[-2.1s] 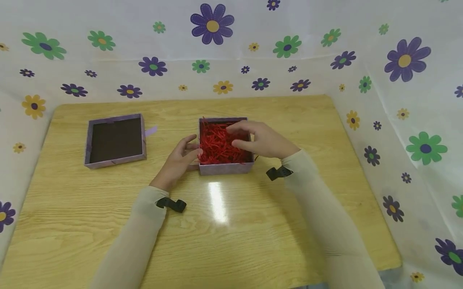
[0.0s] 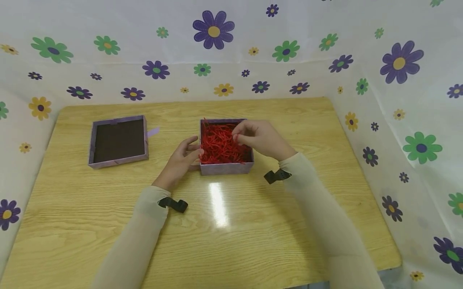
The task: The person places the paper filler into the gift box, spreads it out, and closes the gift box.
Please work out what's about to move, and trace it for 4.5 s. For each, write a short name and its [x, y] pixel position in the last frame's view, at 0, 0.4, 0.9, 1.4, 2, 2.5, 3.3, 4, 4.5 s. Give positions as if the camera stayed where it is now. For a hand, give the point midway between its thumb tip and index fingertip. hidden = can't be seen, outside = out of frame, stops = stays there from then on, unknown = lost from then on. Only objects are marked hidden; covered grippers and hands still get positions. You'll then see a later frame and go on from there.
right hand: [236, 139] [228, 140] [245, 138] [234, 139] [238, 146] [251, 136] [255, 148] [246, 143] [252, 135]

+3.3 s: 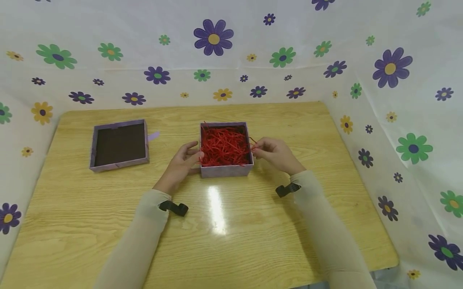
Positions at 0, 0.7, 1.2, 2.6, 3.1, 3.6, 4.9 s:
purple gift box lid with ribbon: [120, 145] [120, 145] [120, 145] [120, 145] [128, 133] [172, 116] [226, 105]
left hand: [203, 146] [203, 146] [198, 146] [100, 150] [108, 139] [149, 119] [203, 112]
right hand: [254, 151] [245, 146] [251, 138] [250, 142] [255, 137] [251, 124] [254, 114]

